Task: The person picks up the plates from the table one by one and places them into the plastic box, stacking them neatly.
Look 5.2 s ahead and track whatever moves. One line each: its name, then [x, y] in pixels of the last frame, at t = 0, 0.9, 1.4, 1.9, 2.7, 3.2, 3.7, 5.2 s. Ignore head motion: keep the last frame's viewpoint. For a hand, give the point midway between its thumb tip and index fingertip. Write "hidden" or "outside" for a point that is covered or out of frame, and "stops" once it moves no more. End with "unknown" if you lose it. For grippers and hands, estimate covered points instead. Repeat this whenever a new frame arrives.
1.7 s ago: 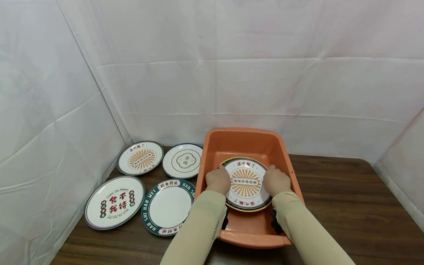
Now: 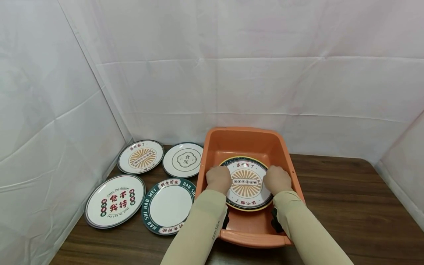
plate with wide teal lettered rim: [170, 205] [170, 205] [170, 205] [170, 205] [170, 206] [170, 205] [170, 206] [181, 187]
left hand: [226, 175] [226, 169] [201, 143] [151, 198] [152, 211] [153, 212] [150, 203] [157, 181]
right hand: [269, 176] [267, 171] [282, 150] [299, 193] [298, 200] [296, 201] [295, 198] [305, 189]

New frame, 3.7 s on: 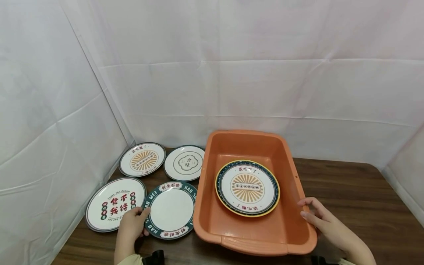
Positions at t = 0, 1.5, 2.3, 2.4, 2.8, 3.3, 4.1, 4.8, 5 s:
plate with wide teal lettered rim: [171, 210] [182, 191] [245, 209] [247, 210] [252, 212] [251, 211] [249, 208] [253, 197] [255, 186]
left hand: [151, 207] [157, 185] [211, 188] [213, 189] [217, 190] [217, 187] [218, 190] [221, 178] [221, 166]
right hand: [299, 205] [309, 196] [288, 194] [289, 193] [288, 196] [286, 196] [282, 194] [287, 183] [288, 174]

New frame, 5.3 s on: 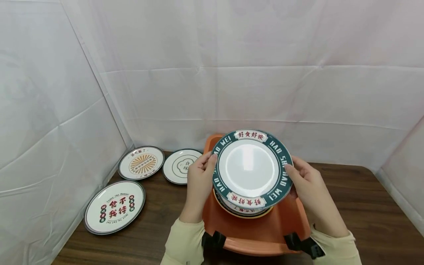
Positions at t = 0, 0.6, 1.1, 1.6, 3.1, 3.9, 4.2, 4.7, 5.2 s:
plate with wide teal lettered rim: [251, 168] [248, 155] [249, 173] [247, 185] [248, 189] stops
left hand: [218, 152] [221, 145] [224, 167] [225, 179] [225, 179] [226, 179] [225, 179] [225, 178] [227, 164]
right hand: [282, 159] [279, 150] [277, 169] [274, 179] [272, 178] [271, 178] [271, 178] [271, 178] [269, 170]

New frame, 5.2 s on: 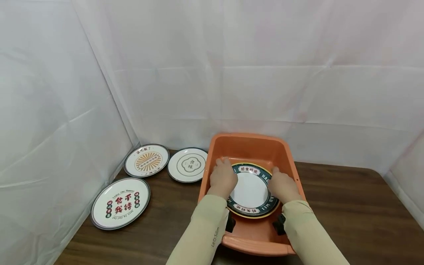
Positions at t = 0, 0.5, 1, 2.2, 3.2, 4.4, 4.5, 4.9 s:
white plate with flower outline: [191, 164] [191, 164] [191, 164] [189, 167] [181, 174] [173, 166] [176, 164] [208, 166]
left hand: [231, 165] [178, 162] [169, 177] [171, 168] [162, 178] [151, 172] [153, 170] [183, 166]
right hand: [272, 172] [310, 174] [301, 204] [301, 208] [301, 209] [299, 208] [299, 208] [305, 202]

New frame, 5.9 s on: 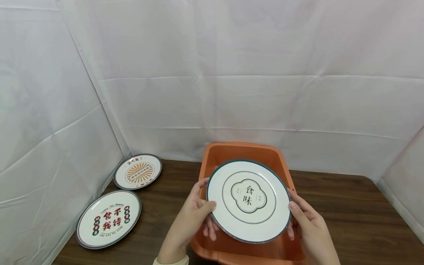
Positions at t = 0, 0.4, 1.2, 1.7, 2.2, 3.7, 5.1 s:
white plate with flower outline: [248, 199] [249, 201] [250, 166] [248, 166] [245, 184] [244, 197] [244, 197]
left hand: [216, 188] [219, 194] [221, 160] [220, 161] [219, 173] [222, 185] [222, 187]
right hand: [287, 193] [288, 191] [286, 156] [279, 157] [275, 177] [271, 189] [271, 186]

